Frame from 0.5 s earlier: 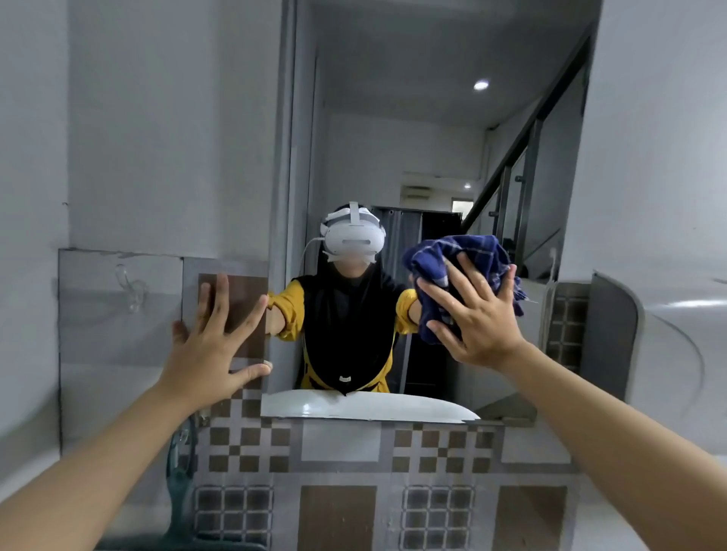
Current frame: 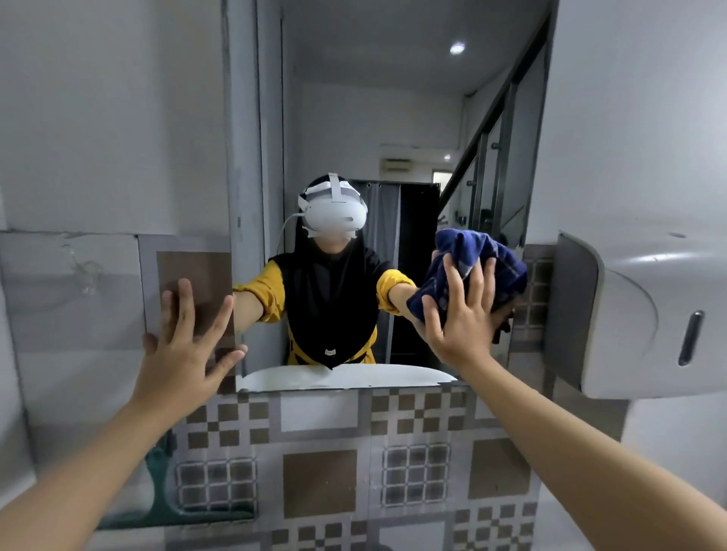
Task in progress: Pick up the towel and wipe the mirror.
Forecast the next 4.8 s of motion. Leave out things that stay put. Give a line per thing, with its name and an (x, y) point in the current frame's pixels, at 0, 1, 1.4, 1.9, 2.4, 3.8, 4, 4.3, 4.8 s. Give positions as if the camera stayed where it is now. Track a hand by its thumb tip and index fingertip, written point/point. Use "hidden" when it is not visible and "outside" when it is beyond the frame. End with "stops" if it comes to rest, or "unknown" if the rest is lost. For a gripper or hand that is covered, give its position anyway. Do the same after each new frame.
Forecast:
blue plaid towel: (471, 278) (278, 287) (356, 300) (479, 310) (415, 350) (116, 390) (104, 381) (74, 340) (80, 311)
left hand: (247, 349)/(235, 300) (237, 385)/(228, 333) (238, 383)/(230, 330) (241, 384)/(231, 329) (237, 381)/(230, 332) (113, 339)/(110, 314) (48, 330)/(74, 314) (32, 283)/(44, 267) (49, 265)/(55, 245)
right hand: (428, 294)/(451, 254) (256, 320)/(236, 281) (330, 337)/(314, 300) (444, 333)/(455, 293) (374, 359)/(403, 327) (124, 339)/(135, 321) (151, 325)/(126, 319) (85, 284)/(89, 267) (76, 256)/(82, 239)

